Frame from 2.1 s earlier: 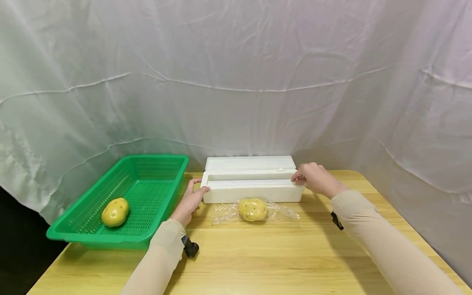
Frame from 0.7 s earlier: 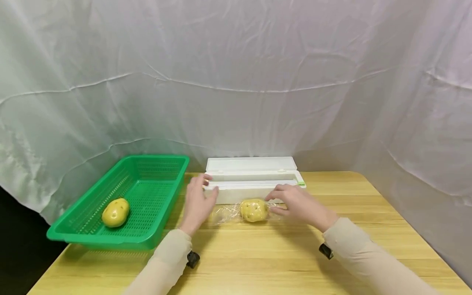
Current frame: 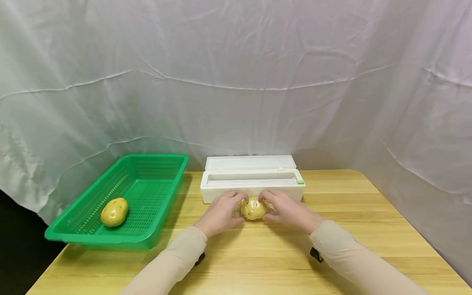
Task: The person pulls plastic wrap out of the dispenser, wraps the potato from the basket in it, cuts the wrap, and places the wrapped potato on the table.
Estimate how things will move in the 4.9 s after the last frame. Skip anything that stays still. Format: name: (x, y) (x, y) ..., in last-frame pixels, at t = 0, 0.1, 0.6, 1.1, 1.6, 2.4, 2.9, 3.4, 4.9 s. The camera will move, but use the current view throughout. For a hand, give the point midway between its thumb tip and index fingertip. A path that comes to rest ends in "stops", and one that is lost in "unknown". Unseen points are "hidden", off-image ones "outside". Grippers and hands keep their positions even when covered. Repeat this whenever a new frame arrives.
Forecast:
yellow potato: (253, 208) (253, 208) (253, 212) (251, 226) (251, 232) (251, 227) (251, 223) (250, 225) (253, 228)
sheet of clear plastic wrap: (253, 209) (253, 209) (253, 211) (251, 223) (251, 232) (254, 228) (250, 225) (248, 227) (255, 231)
left hand: (248, 211) (248, 210) (248, 212) (246, 225) (245, 228) (245, 223) (244, 216) (241, 217) (248, 227)
right hand: (262, 210) (262, 209) (262, 213) (260, 224) (259, 227) (258, 214) (256, 220) (255, 217) (258, 223)

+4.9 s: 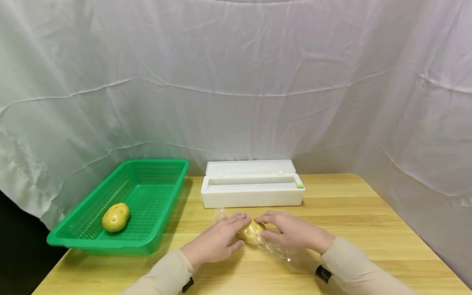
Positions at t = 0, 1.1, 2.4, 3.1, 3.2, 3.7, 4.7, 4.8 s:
left hand: (248, 230) (248, 236) (247, 271) (246, 262) (245, 261) (246, 245) (249, 225) (248, 224)
right hand: (258, 226) (268, 243) (267, 278) (262, 274) (262, 266) (263, 248) (262, 225) (263, 225)

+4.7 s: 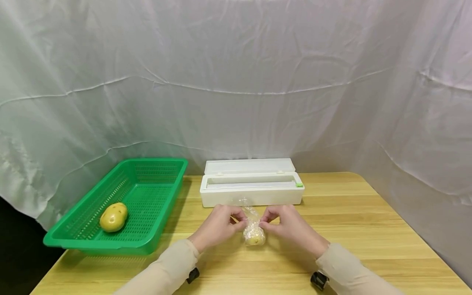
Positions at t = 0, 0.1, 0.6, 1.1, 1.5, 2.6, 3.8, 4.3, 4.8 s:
sheet of clear plastic wrap: (253, 226) (253, 226) (253, 226) (252, 226) (252, 228) (251, 225) (252, 228) (255, 233) (261, 240)
left hand: (248, 224) (248, 223) (247, 219) (247, 218) (249, 218) (251, 229) (248, 224) (254, 233) (252, 227)

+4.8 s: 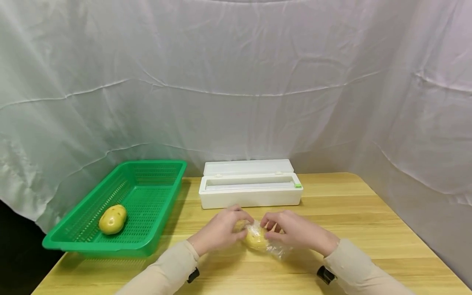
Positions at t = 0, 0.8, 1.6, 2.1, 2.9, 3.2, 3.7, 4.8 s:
yellow potato: (254, 237) (251, 237) (250, 229) stops
sheet of clear plastic wrap: (260, 240) (256, 250) (255, 243) (253, 241) (250, 236) (250, 233) (249, 232) (248, 229)
left hand: (251, 227) (247, 234) (255, 255) (251, 254) (240, 246) (240, 242) (240, 239) (243, 226)
right hand: (263, 233) (261, 238) (274, 267) (271, 265) (263, 244) (259, 235) (258, 240) (254, 227)

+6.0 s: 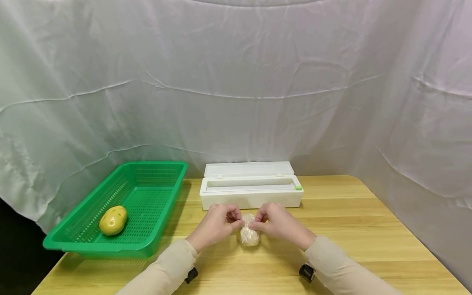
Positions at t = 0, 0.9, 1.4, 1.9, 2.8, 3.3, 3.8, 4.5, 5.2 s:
yellow potato: (249, 231) (250, 232) (249, 231) (250, 232) (247, 228) (249, 229) (252, 248) (252, 245) (251, 244)
sheet of clear plastic wrap: (249, 230) (250, 232) (250, 230) (251, 231) (247, 227) (249, 229) (252, 248) (252, 245) (251, 244)
left hand: (244, 223) (244, 225) (243, 228) (243, 229) (241, 226) (245, 228) (245, 232) (252, 232) (250, 240)
right hand: (254, 227) (254, 228) (255, 235) (255, 237) (252, 227) (254, 220) (255, 226) (255, 233) (254, 238)

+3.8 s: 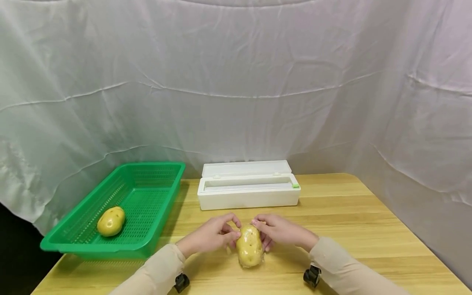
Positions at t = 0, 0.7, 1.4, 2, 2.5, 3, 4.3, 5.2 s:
yellow potato: (249, 247) (250, 243) (248, 243) (248, 244) (250, 243) (300, 216) (335, 206) (334, 207)
sheet of clear plastic wrap: (249, 247) (250, 243) (248, 243) (248, 244) (250, 243) (300, 216) (335, 206) (334, 207)
left hand: (243, 231) (249, 231) (247, 239) (248, 243) (244, 252) (233, 250) (222, 243) (215, 218)
right hand: (253, 225) (253, 231) (251, 237) (249, 237) (247, 237) (298, 210) (335, 197) (328, 189)

